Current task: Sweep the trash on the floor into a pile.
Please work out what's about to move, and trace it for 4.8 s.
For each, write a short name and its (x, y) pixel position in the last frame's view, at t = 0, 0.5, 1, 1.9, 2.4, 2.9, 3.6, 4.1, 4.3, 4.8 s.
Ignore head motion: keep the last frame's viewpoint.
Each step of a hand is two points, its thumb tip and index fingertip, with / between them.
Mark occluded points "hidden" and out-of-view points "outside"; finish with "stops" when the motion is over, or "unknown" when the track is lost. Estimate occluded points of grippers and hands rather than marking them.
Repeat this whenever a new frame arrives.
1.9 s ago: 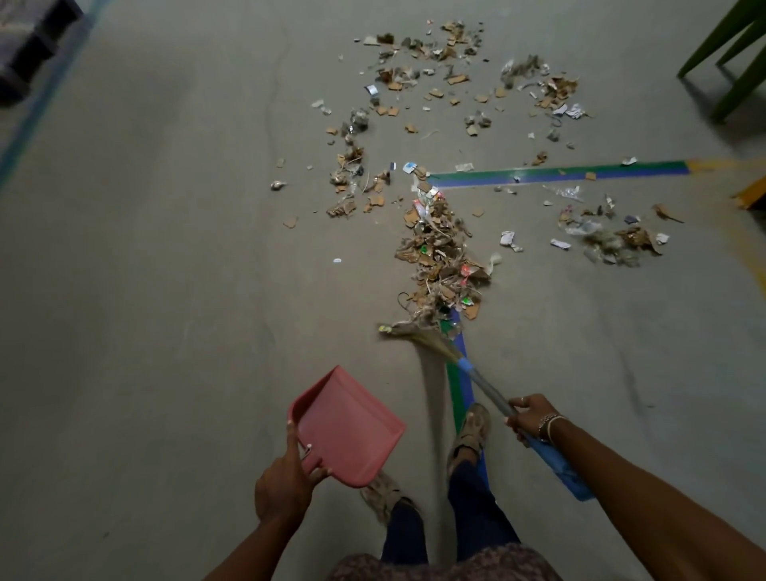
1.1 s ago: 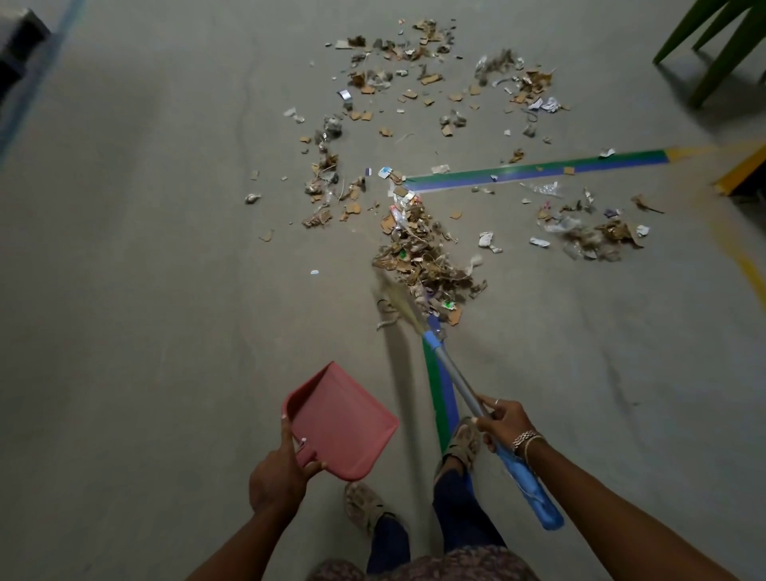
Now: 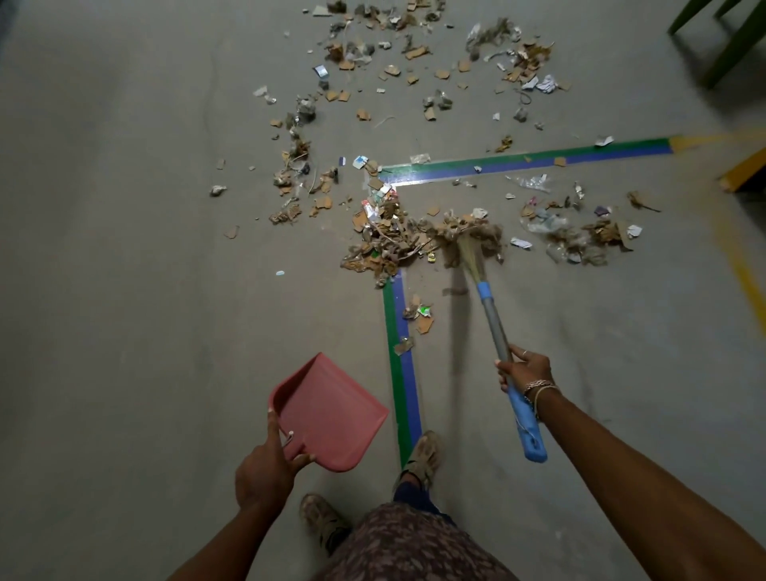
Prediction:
pink plastic dustpan: (327, 412) (336, 424) (346, 429) (270, 414) (185, 396) (131, 340) (136, 292) (182, 259) (198, 247) (217, 254)
grass broom with blue handle: (494, 323) (453, 403) (509, 362) (408, 355) (322, 390) (312, 304) (242, 274) (350, 220) (381, 195) (341, 258)
pile of cardboard and paper scraps: (405, 240) (417, 240) (417, 240) (417, 240) (417, 240) (344, 218) (335, 188) (350, 171) (361, 172) (384, 175)
left hand: (314, 452)/(263, 410) (323, 463)/(273, 418) (337, 469)/(283, 429) (257, 456)/(198, 415) (168, 433)/(119, 388) (108, 373)/(70, 333) (115, 320)/(73, 292) (159, 281)/(124, 249) (174, 268)/(145, 234) (191, 274)/(167, 236)
right hand: (498, 371)/(509, 351) (488, 463)/(488, 436) (534, 407)/(535, 386) (436, 421)/(438, 385) (343, 428)/(352, 400) (299, 353)/(325, 338) (248, 302)/(252, 303) (344, 251)/(354, 253) (365, 230)/(375, 232) (342, 301)/(359, 286)

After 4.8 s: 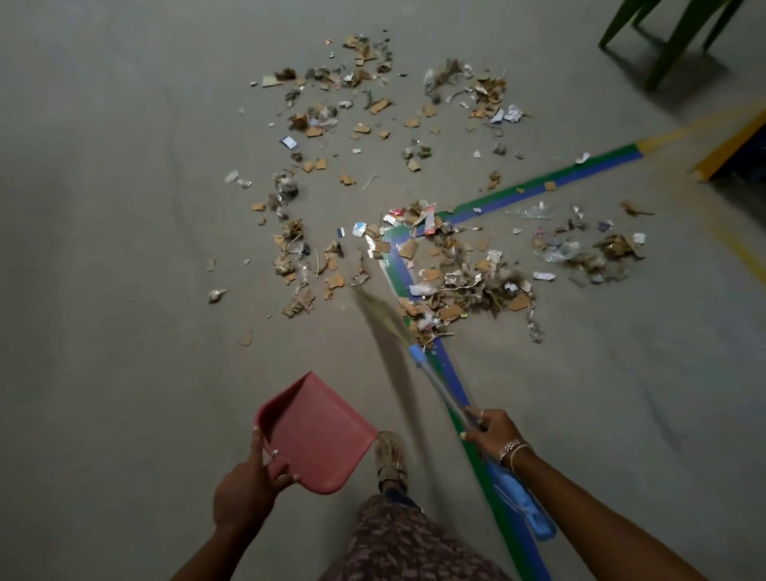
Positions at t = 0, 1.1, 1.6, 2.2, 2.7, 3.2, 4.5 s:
pink plastic dustpan: (315, 432) (431, 510) (516, 516) (620, 463) (678, 471) (763, 460) outside
grass broom with blue handle: (440, 386) (561, 379) (599, 410) (676, 306) (720, 333) outside (763, 265)
pile of cardboard and paper scraps: (461, 285) (525, 304) (562, 296) (588, 257) (629, 266) (646, 263) (655, 223)
left hand: (299, 474)/(251, 429) (443, 564)/(370, 535) (538, 568)/(458, 549) (652, 509)/(573, 504) (712, 510)/(643, 516) outside/(726, 502) outside
right hand: (467, 443)/(471, 414) (595, 432)/(586, 400) (635, 445)/(628, 438) (702, 342)/(692, 335) outside/(749, 344) outside outside

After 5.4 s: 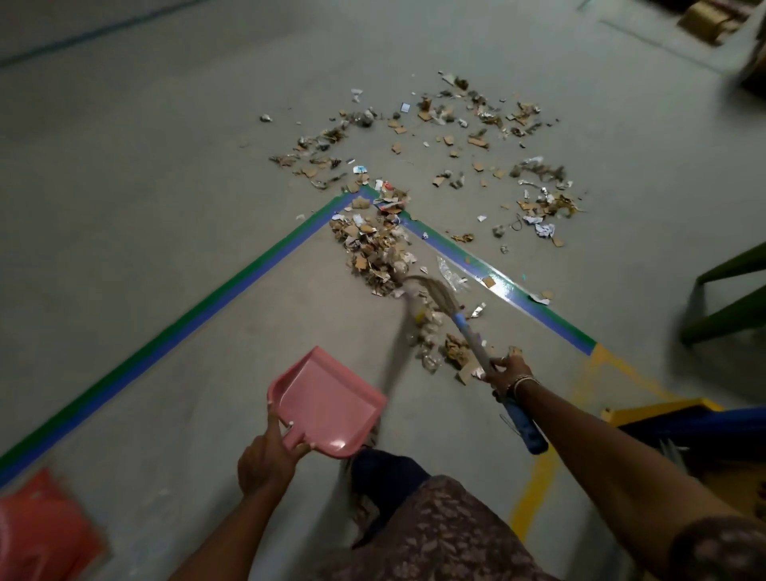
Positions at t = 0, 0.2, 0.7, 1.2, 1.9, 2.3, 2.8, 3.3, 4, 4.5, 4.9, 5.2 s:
pink plastic dustpan: (324, 403) (334, 417) (384, 444) (458, 421) (506, 413) (519, 432) (509, 423) (503, 403) (485, 352) (456, 320) (404, 293) (389, 281)
grass broom with blue handle: (474, 343) (500, 337) (528, 403) (540, 324) (598, 349) (616, 358) (613, 315) (669, 391) (581, 329) (591, 342) (502, 339) (481, 285)
pile of cardboard and paper scraps: (373, 243) (373, 243) (373, 243) (373, 243) (373, 243) (373, 243) (373, 243) (373, 243) (373, 243) (373, 243) (373, 243) (425, 196)
left hand: (315, 442)/(268, 402) (325, 458)/(278, 420) (381, 481)/(331, 447) (466, 460)/(413, 436) (513, 445)/(463, 422) (522, 466)/(471, 436) (512, 457)/(461, 428) (504, 439)/(456, 396) (486, 381)/(439, 342) (447, 340)/(413, 301) (391, 310)/(364, 272) (376, 298)/(346, 264)
right hand: (485, 386)/(489, 372) (516, 376)/(521, 356) (588, 437)/(575, 412) (570, 350)/(562, 335) (676, 364)/(650, 348) (676, 380)/(655, 363) (660, 352)/(648, 332) (675, 418)/(681, 427) (585, 356)/(583, 352) (583, 369)/(583, 367) (487, 358)/(490, 360) (477, 316)/(485, 310)

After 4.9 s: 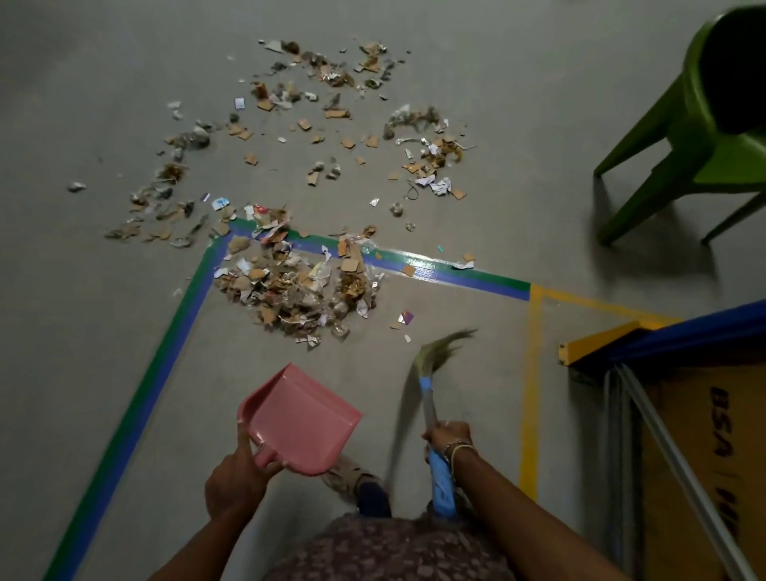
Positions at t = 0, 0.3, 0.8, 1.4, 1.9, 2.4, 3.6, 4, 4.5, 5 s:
pink plastic dustpan: (299, 419) (275, 413) (306, 364) (369, 292) (374, 260) (347, 230) (392, 216) (385, 246) (381, 242) (411, 199)
grass broom with blue handle: (430, 409) (383, 361) (478, 331) (481, 274) (501, 253) (447, 215) (508, 196) (480, 240) (476, 213) (543, 185)
pile of cardboard and paper scraps: (291, 287) (271, 285) (286, 272) stops
left hand: (289, 457)/(239, 420) (266, 452)/(212, 421) (295, 398)/(249, 365) (365, 319)/(316, 292) (372, 284)/(324, 257) (343, 252)/(303, 233) (395, 234)/(356, 226) (389, 265)/(342, 251) (384, 265)/(344, 256) (411, 221)/(371, 200)
right hand: (422, 441)/(427, 442) (391, 410)/(398, 388) (475, 369)/(487, 357) (492, 304)/(492, 295) (518, 284)/(518, 273) (476, 243)/(472, 234) (527, 216)/(525, 209) (496, 259)/(500, 262) (504, 240)/(499, 231) (545, 212)/(545, 212)

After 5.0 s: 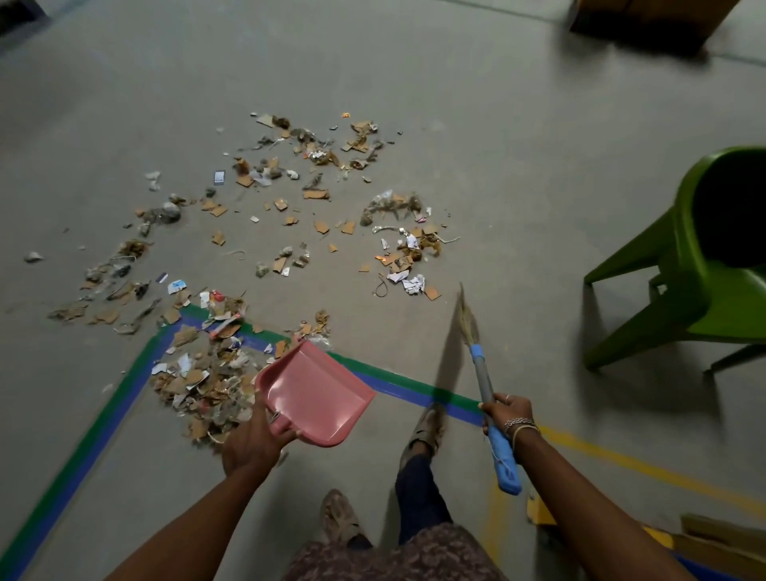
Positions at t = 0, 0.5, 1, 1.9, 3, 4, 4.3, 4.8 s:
pink plastic dustpan: (312, 393) (358, 332) (372, 306) (375, 255) (418, 235) (385, 330) (375, 357) (370, 386)
grass broom with blue handle: (483, 377) (449, 307) (473, 287) (484, 210) (475, 206) (437, 256) (437, 269) (409, 312)
pile of cardboard and paper scraps: (215, 382) (215, 382) (215, 382) (215, 382) (215, 382) (215, 382) (215, 382) (276, 328)
left hand: (303, 430)/(261, 393) (350, 358)/(308, 325) (367, 330)/(325, 299) (378, 275)/(336, 262) (429, 250)/(387, 248) (406, 352)/(353, 358) (398, 380)/(345, 391) (397, 407)/(345, 424)
right hand: (480, 418)/(483, 412) (463, 340)/(464, 328) (496, 325)/(495, 310) (501, 237)/(500, 227) (520, 218)/(505, 214) (476, 264)/(460, 258) (480, 281)/(464, 274) (452, 321)/(436, 314)

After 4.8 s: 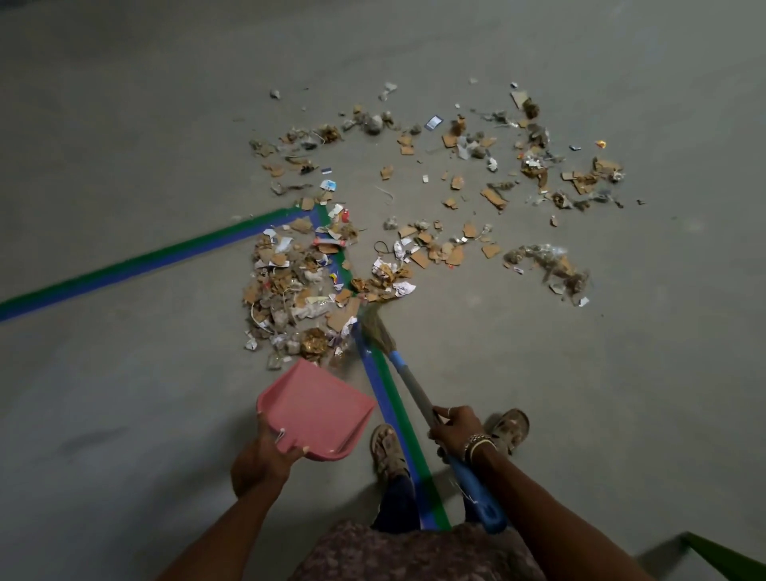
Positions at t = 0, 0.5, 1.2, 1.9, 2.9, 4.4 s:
pink plastic dustpan: (315, 410) (321, 392) (368, 364) (461, 332) (531, 300) (462, 272)
grass broom with blue handle: (414, 387) (466, 355) (489, 331) (523, 300) (659, 317) (528, 250)
left hand: (311, 450)/(268, 415) (317, 431)/(271, 390) (360, 399)/(318, 360) (456, 362)/(409, 323) (527, 325)/(487, 284) (466, 295)/(430, 278)
right hand: (436, 439)/(436, 413) (468, 401)/(476, 384) (500, 381)/(503, 358) (557, 342)/(544, 320) (667, 359)/(660, 352) (580, 277)/(558, 263)

